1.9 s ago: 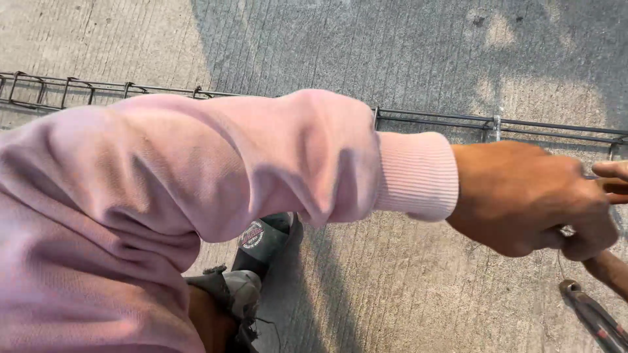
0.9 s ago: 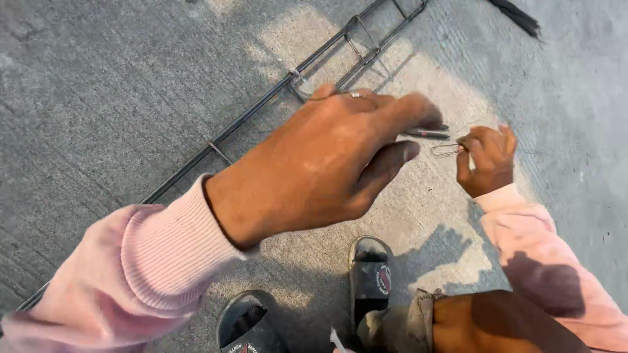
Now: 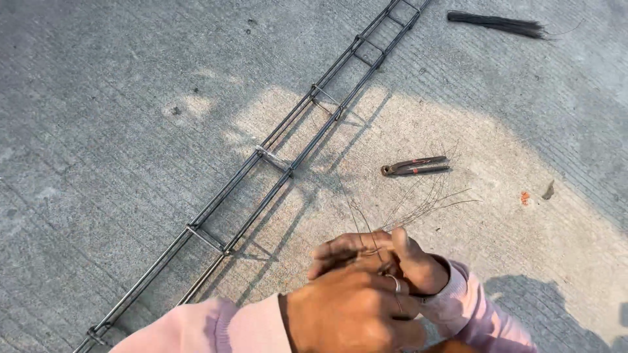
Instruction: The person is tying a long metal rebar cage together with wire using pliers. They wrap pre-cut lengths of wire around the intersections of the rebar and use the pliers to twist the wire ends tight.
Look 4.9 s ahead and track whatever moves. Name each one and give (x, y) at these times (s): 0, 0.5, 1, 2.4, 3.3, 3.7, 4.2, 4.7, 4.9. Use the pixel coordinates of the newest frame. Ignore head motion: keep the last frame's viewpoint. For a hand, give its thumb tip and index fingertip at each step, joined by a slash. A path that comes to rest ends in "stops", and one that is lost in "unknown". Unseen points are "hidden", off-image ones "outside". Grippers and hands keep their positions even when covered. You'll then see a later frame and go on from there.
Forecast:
single folded length of tie wire: (365, 226) (465, 143) (320, 206) (304, 219) (260, 216) (247, 235) (251, 231) (229, 297) (257, 284)
left hand: (403, 290)/(406, 286) (352, 309)/(351, 291) (303, 191)/(306, 170) (290, 184)/(297, 178) (168, 126)/(179, 130) (119, 140)/(130, 140) (129, 146)/(151, 146) (127, 216)/(141, 221) (172, 237)/(178, 243)
right hand: (360, 257)/(345, 264) (449, 157)/(429, 165) (332, 227)/(318, 247) (317, 253)/(299, 268) (344, 251)/(335, 262) (339, 270)/(334, 266) (353, 284)/(346, 289) (332, 319)/(332, 317) (334, 313)/(339, 306)

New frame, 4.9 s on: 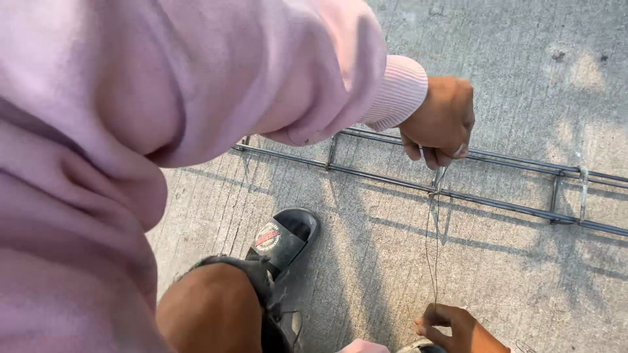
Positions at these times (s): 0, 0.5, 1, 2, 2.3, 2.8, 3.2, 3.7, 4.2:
single folded length of tie wire: (432, 240) (385, 190) (357, 153) (336, 123) (333, 125) (331, 130) (334, 123) stops
left hand: (484, 149)/(471, 156) (375, 164)/(372, 170) (357, 126)/(354, 126) (334, 100)/(335, 105) (326, 107)/(324, 115) (314, 138)/(324, 136) (334, 126)/(333, 112) (338, 118)/(335, 117) (336, 117)/(335, 116)
right hand: (419, 325)/(425, 326) (398, 216)/(400, 206) (361, 167)/(367, 168) (340, 137)/(339, 143) (335, 136)/(335, 137) (335, 128)/(343, 130) (336, 126)/(344, 127) (337, 128)/(347, 129) (339, 123)/(343, 121)

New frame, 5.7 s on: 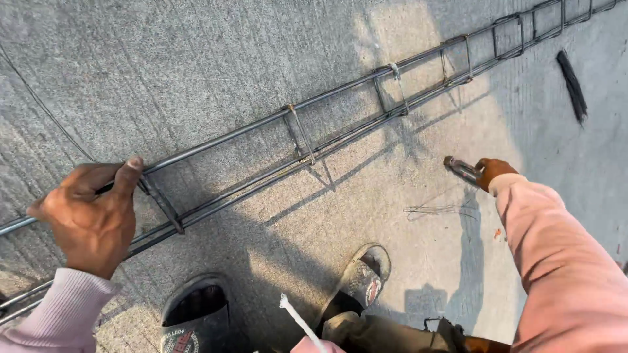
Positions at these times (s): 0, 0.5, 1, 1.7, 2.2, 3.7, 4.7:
metal pliers with red marks: (464, 171) (447, 173) (464, 161) (471, 148) hidden outside outside
single folded length of tie wire: (51, 116) (10, 139) outside (5, 168) (57, 99) (99, 53) outside
left hand: (139, 167)/(137, 174) (124, 194)/(132, 178) (109, 195)/(115, 171) (115, 188)/(115, 171) (120, 200)/(120, 178) (133, 202)/(113, 171) (110, 192)/(112, 171)

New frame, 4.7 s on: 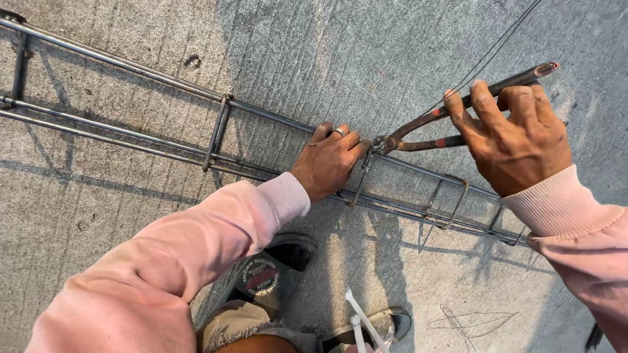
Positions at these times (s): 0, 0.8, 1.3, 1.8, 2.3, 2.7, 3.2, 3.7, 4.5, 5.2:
metal pliers with red marks: (446, 126) (442, 127) (445, 123) (454, 144) (466, 170) (471, 150) (454, 139) (448, 150) (460, 178) (513, 251)
single folded length of tie wire: (471, 76) (483, 56) (582, 88) (599, 128) (573, 177) (620, 144) (620, 116) (606, 144) (565, 254) (539, 328)
left hand: (356, 152)/(367, 141) (441, 166)/(421, 132) (459, 153)/(434, 150) (462, 181)/(435, 167) (455, 179)/(451, 166) (470, 182)/(449, 171) (470, 168)/(443, 161) (494, 186)/(468, 176) (445, 185)/(461, 155) (466, 184)/(425, 203)
right hand: (472, 115)/(452, 94) (462, 115)/(488, 112) (470, 111)/(477, 102) (484, 138)/(485, 129) (470, 180)/(482, 155) (490, 154)/(499, 142) (497, 124)/(505, 109) (486, 153)/(494, 134) (485, 201)/(485, 179) (495, 293)/(513, 296)

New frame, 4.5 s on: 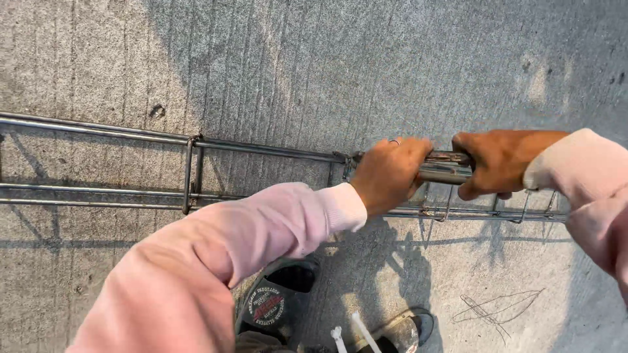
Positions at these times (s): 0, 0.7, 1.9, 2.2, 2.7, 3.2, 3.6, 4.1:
metal pliers with red marks: (437, 167) (510, 228) (403, 269) (440, 254) (445, 253) stops
single folded length of tie wire: (557, 222) (552, 301) (416, 243) (470, 269) (572, 269) (435, 243) (437, 221) (438, 220)
left hand: (421, 178)/(429, 146) (432, 178)/(402, 203) (410, 243)/(407, 249) (451, 260)/(443, 258) (617, 256)/(607, 248) (439, 244)/(436, 237) (459, 210)/(457, 197) (463, 209)/(465, 204)
right hand: (465, 185)/(461, 163) (500, 274)/(520, 272) (450, 289)/(436, 286) (489, 270)/(491, 260) (552, 283)/(541, 282) (430, 260)/(425, 253) (431, 232)/(425, 225) (426, 225)/(420, 221)

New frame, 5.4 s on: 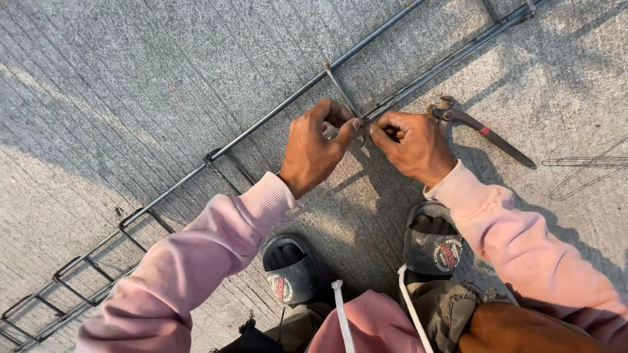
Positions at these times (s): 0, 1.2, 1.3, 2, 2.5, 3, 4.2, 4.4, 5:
left hand: (359, 124)/(348, 121) (354, 145)/(357, 130) (352, 146)/(354, 127) (351, 137)/(360, 133) (341, 161)/(350, 148) (357, 146)/(342, 119) (354, 125)/(335, 114) (361, 145)/(340, 132) (333, 127)/(344, 118)
right hand: (369, 129)/(378, 133) (371, 131)/(370, 134) (371, 133)/(368, 137) (370, 131)/(374, 145) (362, 138)/(380, 150) (364, 136)/(376, 141) (363, 139)/(373, 140) (362, 144)/(373, 139) (357, 136)/(372, 143)

